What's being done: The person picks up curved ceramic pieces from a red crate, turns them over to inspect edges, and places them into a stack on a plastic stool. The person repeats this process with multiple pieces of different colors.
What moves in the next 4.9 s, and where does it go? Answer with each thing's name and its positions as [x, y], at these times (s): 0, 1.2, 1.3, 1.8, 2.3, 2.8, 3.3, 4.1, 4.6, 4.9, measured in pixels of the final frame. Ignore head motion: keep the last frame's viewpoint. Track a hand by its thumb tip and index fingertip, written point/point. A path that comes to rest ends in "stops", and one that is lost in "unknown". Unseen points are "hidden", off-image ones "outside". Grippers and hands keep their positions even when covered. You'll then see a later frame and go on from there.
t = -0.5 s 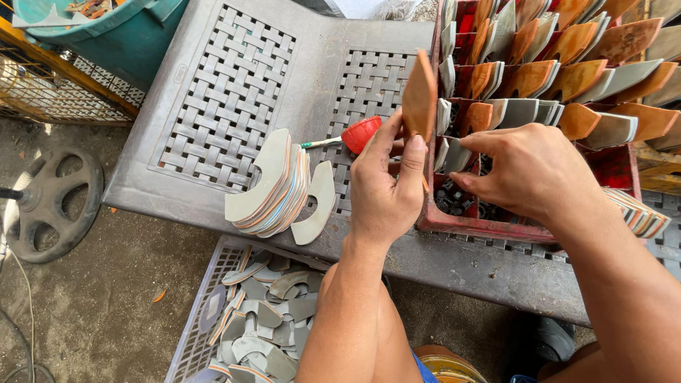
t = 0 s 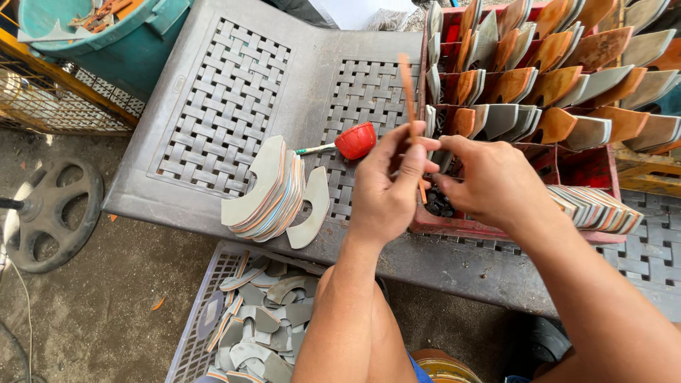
orange curved piece: [412, 126] [546, 199] [547, 203] [554, 209] [560, 228] [577, 237] [598, 238] [580, 231] [569, 231] [637, 208]
grey curved piece: [444, 161] [560, 208] [561, 213] [568, 217] [573, 233] [587, 239] [610, 241] [587, 232] [574, 232] [648, 210]
left hand: [419, 148]/[425, 127] [533, 222]/[540, 203] [538, 224]/[542, 206] [543, 236]/[541, 215] [562, 253]/[563, 244] [569, 257]/[576, 246] [586, 268]/[595, 254] [576, 255]/[584, 242] [570, 254]/[585, 243] [613, 322]/[600, 204]
right hand: [435, 179]/[437, 145] [580, 194]/[569, 153] [584, 193]/[573, 152] [598, 193]/[579, 153] [601, 191]/[581, 145] [597, 239]/[620, 130] [616, 242]/[638, 140] [595, 234]/[626, 127] [578, 235]/[600, 136] [638, 210]/outside

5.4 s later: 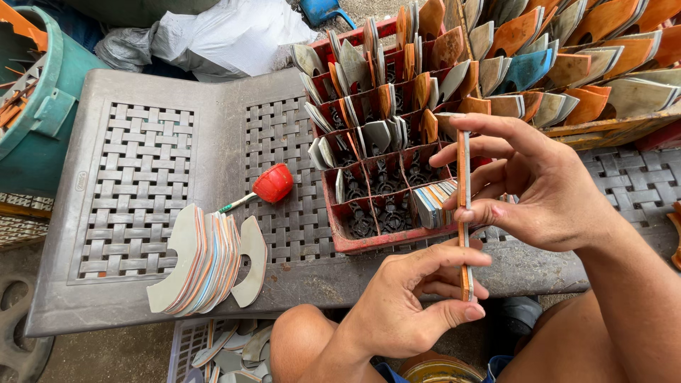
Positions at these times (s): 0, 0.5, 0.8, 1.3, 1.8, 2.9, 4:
orange curved piece: [463, 213] [450, 212] [456, 205] [448, 213] [439, 217] [446, 240] [454, 215]
grey curved piece: [468, 213] [458, 212] [466, 205] [463, 216] [450, 218] [456, 241] [468, 220]
left hand: [475, 312]/[482, 263] [470, 308]/[480, 270] [475, 302]/[481, 270] [445, 245]/[432, 211] [440, 244]/[441, 222] [449, 261]/[457, 239] [395, 241]/[383, 215]
right hand: [464, 210]/[456, 120] [466, 215]/[451, 118] [471, 178]/[450, 141] [468, 192]/[446, 148] [449, 195]/[431, 150] [447, 246]/[443, 154] [472, 193]/[446, 166]

